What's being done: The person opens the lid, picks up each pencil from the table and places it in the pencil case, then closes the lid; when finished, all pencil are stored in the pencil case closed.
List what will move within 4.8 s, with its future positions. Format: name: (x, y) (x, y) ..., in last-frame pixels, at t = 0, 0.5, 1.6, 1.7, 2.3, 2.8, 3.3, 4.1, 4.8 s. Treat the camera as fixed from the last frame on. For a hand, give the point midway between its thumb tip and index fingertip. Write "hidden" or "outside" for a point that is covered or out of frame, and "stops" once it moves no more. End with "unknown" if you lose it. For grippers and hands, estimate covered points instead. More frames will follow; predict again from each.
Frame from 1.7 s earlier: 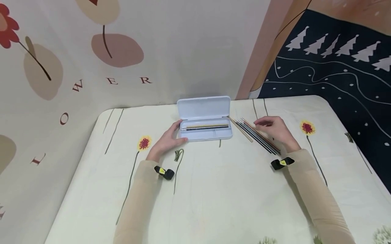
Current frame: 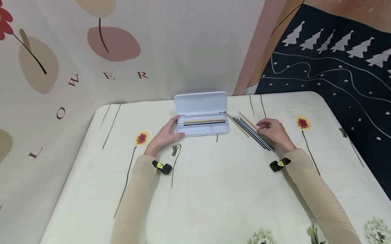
yellow pencil: (256, 129) (257, 127) (239, 122) (237, 120) (220, 119) (210, 117) (201, 116) (201, 120) (203, 119)
right hand: (253, 127) (255, 128) (238, 123) (237, 122) (222, 119) (210, 117) (200, 116) (200, 118) (216, 116)

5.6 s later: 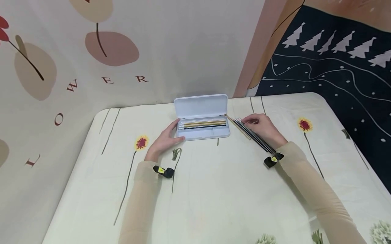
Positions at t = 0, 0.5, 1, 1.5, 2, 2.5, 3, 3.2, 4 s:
red pencil: hidden hidden (258, 135) (256, 132) (255, 128) (256, 126) (250, 127) (245, 126) (222, 122)
right hand: (239, 123) (249, 129) (252, 132) (251, 131) (252, 128) (254, 127) (250, 128) (246, 127) (221, 121)

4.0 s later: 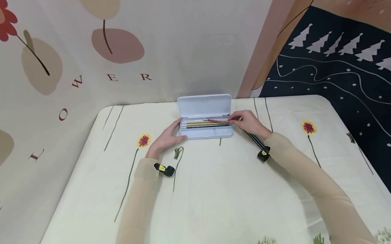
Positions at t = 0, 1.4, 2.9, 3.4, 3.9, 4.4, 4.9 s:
red pencil: (225, 122) (205, 120) stops
right hand: (224, 121) (202, 119) (243, 120) (251, 125) (252, 134) (250, 134) (249, 132)

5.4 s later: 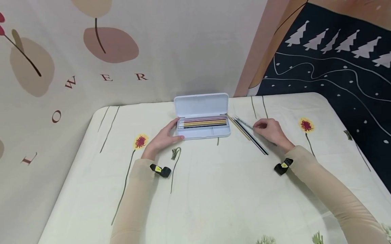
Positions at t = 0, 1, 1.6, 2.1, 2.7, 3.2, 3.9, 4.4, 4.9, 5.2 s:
green pencil: (252, 129) (249, 123) (241, 122) (232, 121) (220, 120) (212, 118) (202, 123) stops
right hand: (249, 128) (247, 122) (239, 122) (231, 120) (217, 119) (211, 117) (198, 123) (197, 125) (199, 124) (205, 124)

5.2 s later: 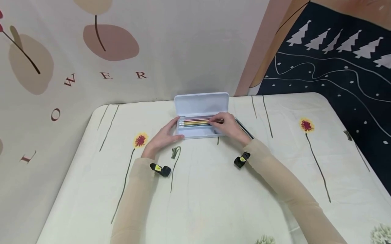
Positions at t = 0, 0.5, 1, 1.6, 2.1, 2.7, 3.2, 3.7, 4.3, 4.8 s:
black pencil: (252, 136) (252, 136) (252, 136) (252, 136) (251, 134) (250, 131) (250, 127) (247, 124) (234, 124) (220, 122)
right hand: (205, 123) (221, 124) (234, 124) (244, 131) (245, 131) (245, 129) (247, 126) (248, 124) (234, 124) (219, 123)

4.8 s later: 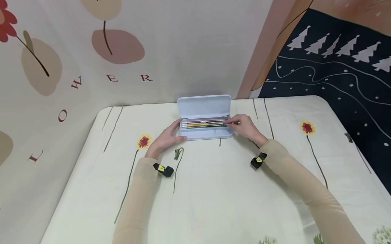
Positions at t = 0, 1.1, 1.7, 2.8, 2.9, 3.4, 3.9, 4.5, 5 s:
black pencil: (222, 124) (205, 124) stops
dark blue pencil: (251, 139) (251, 139) (251, 139) (251, 139) (251, 139) (251, 139) (250, 137) (248, 132) (248, 131)
right hand: (221, 124) (201, 124) (204, 124) (233, 125) (235, 125) (242, 130) (246, 136) (245, 132) (244, 130)

